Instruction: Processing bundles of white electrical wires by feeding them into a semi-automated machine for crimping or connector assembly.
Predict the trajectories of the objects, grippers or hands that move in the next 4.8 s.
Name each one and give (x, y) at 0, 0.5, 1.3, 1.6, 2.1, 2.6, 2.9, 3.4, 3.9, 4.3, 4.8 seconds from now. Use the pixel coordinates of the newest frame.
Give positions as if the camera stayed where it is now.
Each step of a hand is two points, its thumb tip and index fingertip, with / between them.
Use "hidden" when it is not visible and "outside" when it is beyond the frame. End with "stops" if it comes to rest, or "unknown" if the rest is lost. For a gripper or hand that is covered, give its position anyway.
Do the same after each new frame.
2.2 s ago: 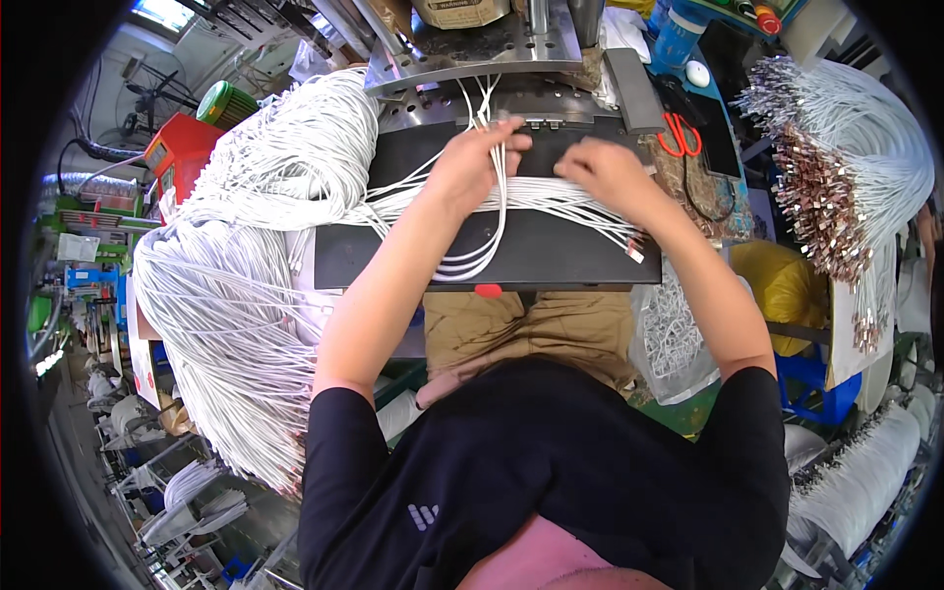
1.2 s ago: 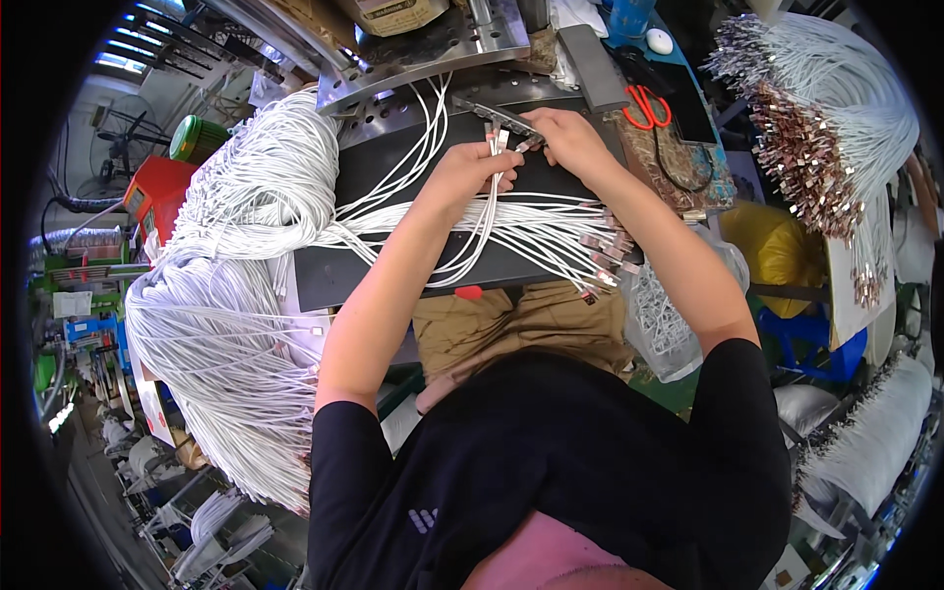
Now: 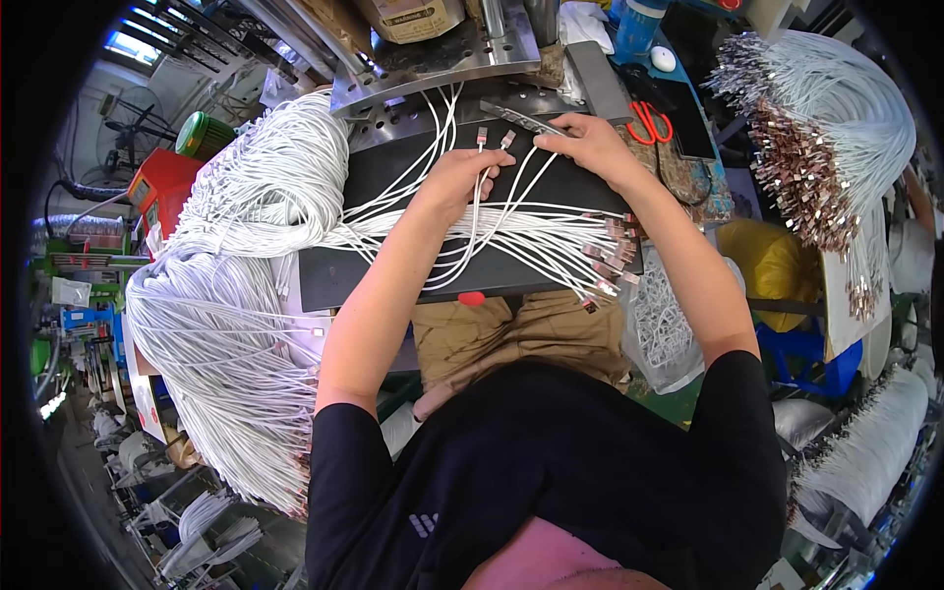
grey metal connector holder bar: (528, 122) (524, 133) (518, 146) (504, 157) (504, 157) (504, 157) (503, 156) hidden hidden hidden hidden
grey metal connector holder bar: hidden hidden (436, 55) (436, 55) (453, 82) (470, 111) (493, 120) stops
set of four white cables: (441, 139) (441, 139) (441, 139) (436, 128) (391, 106) hidden hidden hidden hidden hidden hidden
set of four white cables: (490, 209) (498, 214) (502, 227) (502, 234) (502, 234) (502, 234) (510, 210) (460, 94) (456, 120) (457, 122) (458, 114)
white plastic moulding runner: hidden hidden hidden hidden hidden (487, 125) (507, 139) stops
left hand: (503, 152)/(511, 163) (511, 158)/(517, 169) (498, 161)/(502, 182) (434, 94)/(440, 101) (408, 135)/(403, 141) (449, 221)/(453, 209) (524, 234)/(524, 214) (497, 111)/(479, 120) (464, 72)/(456, 83) (433, 83)/(429, 61) (431, 76)/(429, 54)
right hand: (537, 145)/(543, 135) (536, 152)/(540, 143) (536, 167)/(538, 155) (506, 75)/(514, 56) (485, 23)/(498, 14) (510, 97)/(518, 84) (561, 156)/(549, 141) (484, 21)/(484, 13) (473, 46)/(475, 34) (449, 87)/(449, 48) (466, 71)/(462, 52)

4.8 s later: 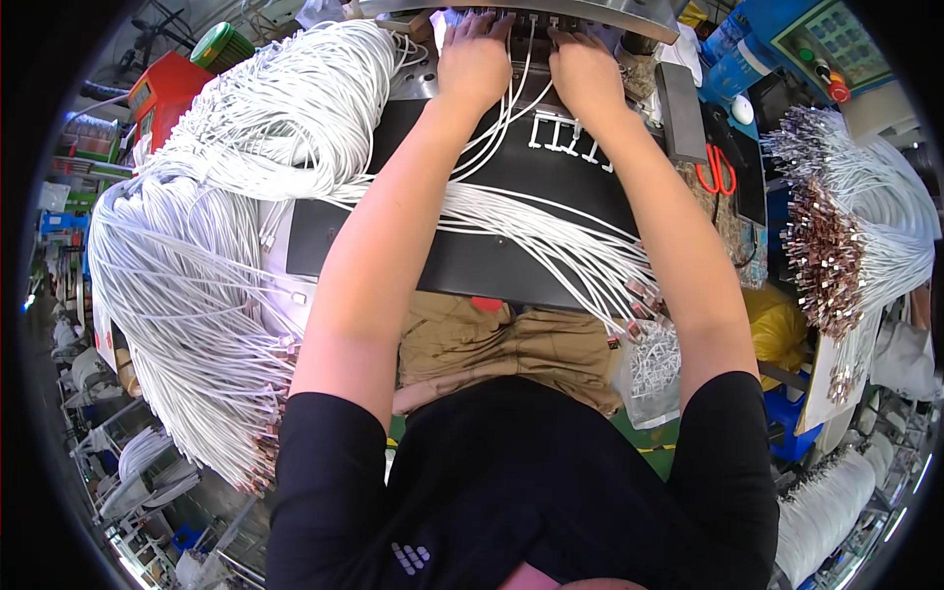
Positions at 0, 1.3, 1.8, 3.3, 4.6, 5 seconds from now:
set of four white cables: (516, 91) (500, 108) stops
bundle of white cables with copper-coloured plugs: (546, 236) (546, 236) (546, 236) (528, 175) (562, 218) (578, 255)
left hand: (503, 41)/(507, 18) (396, 294)/(412, 300) (487, 343)/(469, 325) (433, 147)/(427, 142) (545, 132)/(564, 139) (560, 141)/(563, 152)
right hand: (546, 48)/(547, 27) (645, 340)/(664, 317) (739, 284)/(712, 299) (555, 195)/(560, 150) (586, 196)/(592, 195) (595, 164)/(591, 126)

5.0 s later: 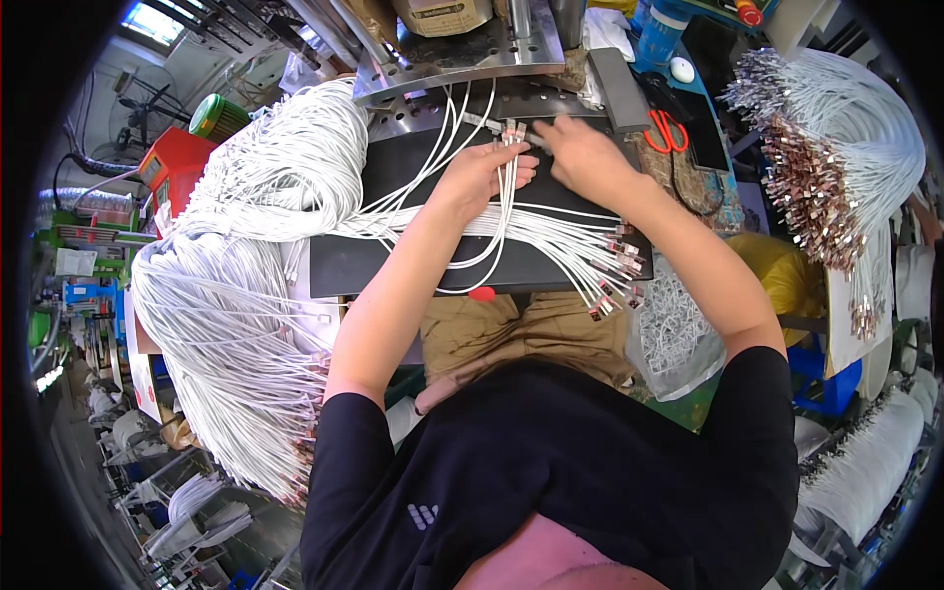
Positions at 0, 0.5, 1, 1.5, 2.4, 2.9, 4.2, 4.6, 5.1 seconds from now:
grey metal connector holder bar: hidden hidden hidden hidden hidden hidden (507, 113) (526, 122) (526, 122)
grey metal connector holder bar: (509, 130) (533, 132) (531, 130) (530, 134) (538, 142) (528, 157) (512, 164) (496, 139) hidden
set of four white cables: (506, 199) (517, 209) (514, 218) (516, 221) (514, 220) (521, 232) (521, 232) (509, 198) (477, 116)
white plastic moulding runner: hidden hidden hidden hidden hidden hidden (507, 129) (529, 135) (529, 135)
left hand: (517, 145)/(525, 153) (545, 164)/(545, 175) (540, 180)/(530, 190) (545, 175)/(538, 184) (511, 170)/(503, 184) (504, 155)/(486, 167) (452, 207)/(452, 195) (534, 223)/(521, 223) (493, 81)/(482, 89)
right hand: (556, 157)/(544, 125) (560, 142)/(544, 139) (558, 152)/(550, 143) (551, 157)/(552, 142) (549, 169)/(554, 155) (552, 153)/(559, 138) (539, 104)/(545, 84) (561, 134)/(562, 125) (503, 16)/(509, 12)

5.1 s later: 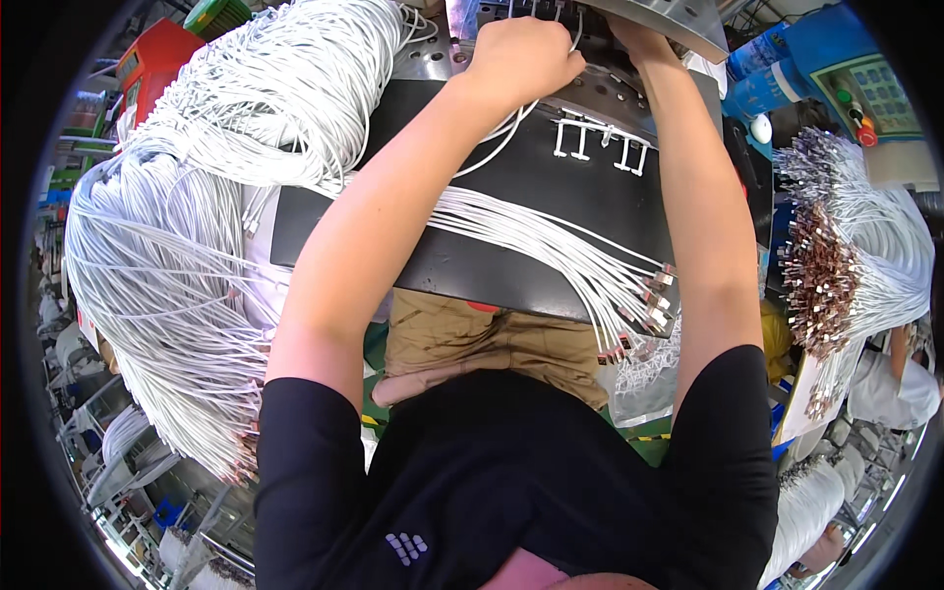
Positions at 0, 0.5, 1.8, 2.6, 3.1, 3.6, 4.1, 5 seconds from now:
set of four white cables: (531, 86) (526, 85) (520, 103) stops
bundle of white cables with copper-coloured plugs: (558, 248) (558, 248) (558, 248) (558, 248) (558, 248) (536, 188) (533, 188) (565, 238)
white plastic moulding runner: (600, 142) (600, 142) (600, 142) (600, 142) (717, 287) hidden hidden hidden
left hand: (571, 55)/(552, 57) (523, 31)/outside (353, 277)/(361, 279) (485, 343)/(473, 319) (460, 208)/(482, 169) (450, 175)/(435, 156) (393, 132)/(390, 138) (479, 179)/(468, 188)
right hand: outside (542, 37)/(556, 5) (582, 350)/(585, 332) (536, 406)/(514, 388) (724, 291)/(711, 293) (604, 287)/(647, 257) (537, 200)/(540, 173) (643, 203)/(647, 192)

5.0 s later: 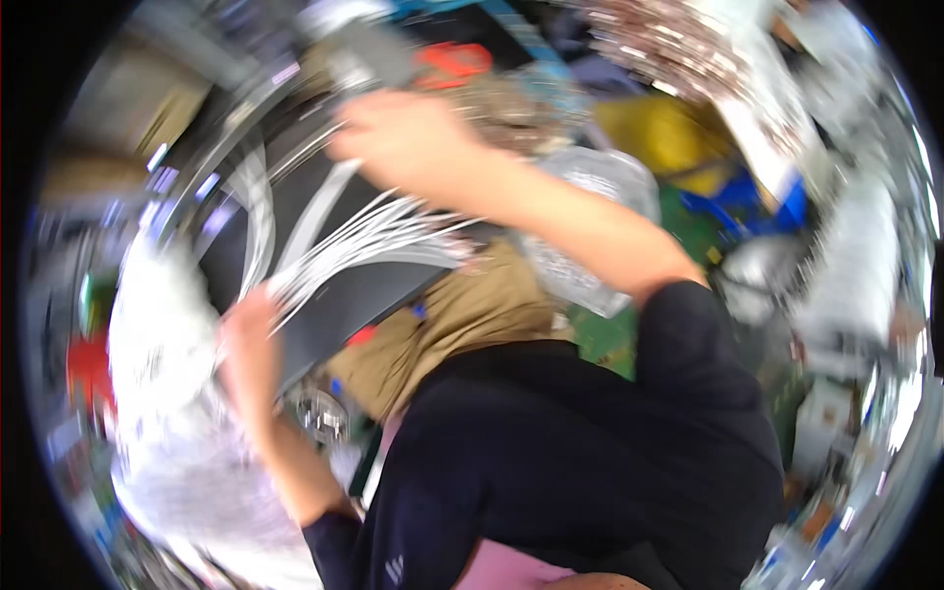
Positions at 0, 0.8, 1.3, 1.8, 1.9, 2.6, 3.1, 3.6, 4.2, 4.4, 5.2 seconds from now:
grey metal connector holder bar: (302, 149) (302, 149) (305, 158) (313, 165) (299, 169) (317, 163) (321, 166) (323, 167) (324, 174) (322, 177) (320, 199)
set of four white cables: (257, 206) (257, 206) (257, 206) (257, 206) (257, 206) (257, 206) (257, 206) (257, 206) (257, 206) (257, 206) (250, 150)
set of four white cables: (317, 209) (321, 237) (344, 240) (337, 263) (334, 258) (349, 243) (342, 252) (347, 246) (358, 249) (358, 249) (376, 222)
bundle of white cables with copper-coloured plugs: (369, 239) (388, 262) stops
left hand: (261, 278)/(276, 282) (286, 181)/(306, 172) (338, 182)/(348, 185) (335, 193)/(338, 188) (326, 193)/(336, 194) (346, 192)/(349, 195) (339, 187)/(355, 194) (333, 178)/(355, 192) (327, 198)/(330, 214) (323, 197)/(330, 213) (300, 156)/(304, 159)
right hand: (364, 167)/(360, 158) (355, 187)/(353, 175) (346, 146)/(333, 149) (336, 181)/(331, 172) (326, 183)/(325, 162) (358, 164)/(347, 154) (350, 180)/(346, 160) (355, 181)/(351, 164) (361, 184)/(358, 164) (358, 184)/(351, 163) (311, 51)/(315, 39)

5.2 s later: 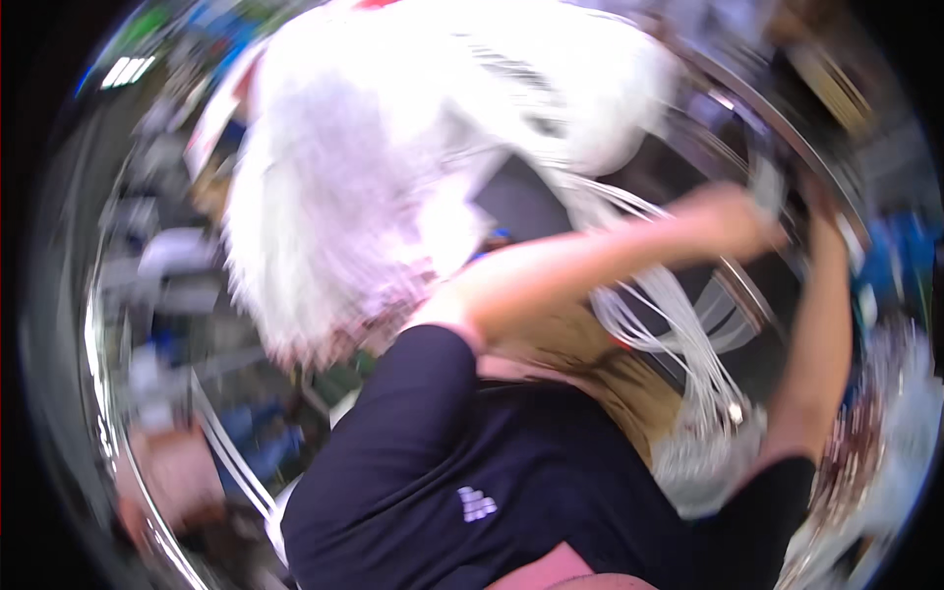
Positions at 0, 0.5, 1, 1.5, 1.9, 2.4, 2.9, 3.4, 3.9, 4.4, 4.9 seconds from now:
grey metal connector holder bar: (749, 295) (749, 295) (742, 300) (752, 292) (746, 180) hidden hidden hidden hidden hidden hidden
grey metal connector holder bar: hidden (770, 191) (750, 220) (750, 220) (750, 220) (750, 220) (750, 220) (750, 220) hidden hidden hidden
set of four white cables: (711, 317) (711, 317) (728, 310) (750, 313) (722, 247) (748, 170) (720, 181) (726, 179) (735, 189) stops
white plastic moulding runner: hidden (760, 210) (742, 248) stops
left hand: (769, 254)/(754, 242) (646, 136)/(625, 142) (744, 342)/(751, 323) (756, 337)/(751, 330) (723, 300)/(705, 292) (768, 179)/(755, 173) (742, 143)/(744, 123) (740, 137)/(752, 109) (535, 275)/(548, 279) (561, 254)/(573, 273) (561, 255)/(574, 274)
right hand: (800, 179)/(806, 175) (803, 208)/(809, 205) (793, 310)/(795, 285) (799, 274)/(801, 261) (793, 216)/(793, 206) (800, 135)/(808, 130) (757, 157)/(777, 133) (766, 167)/(770, 160) (685, 439)/(688, 434) (712, 401)/(711, 391) (716, 400)/(710, 393)

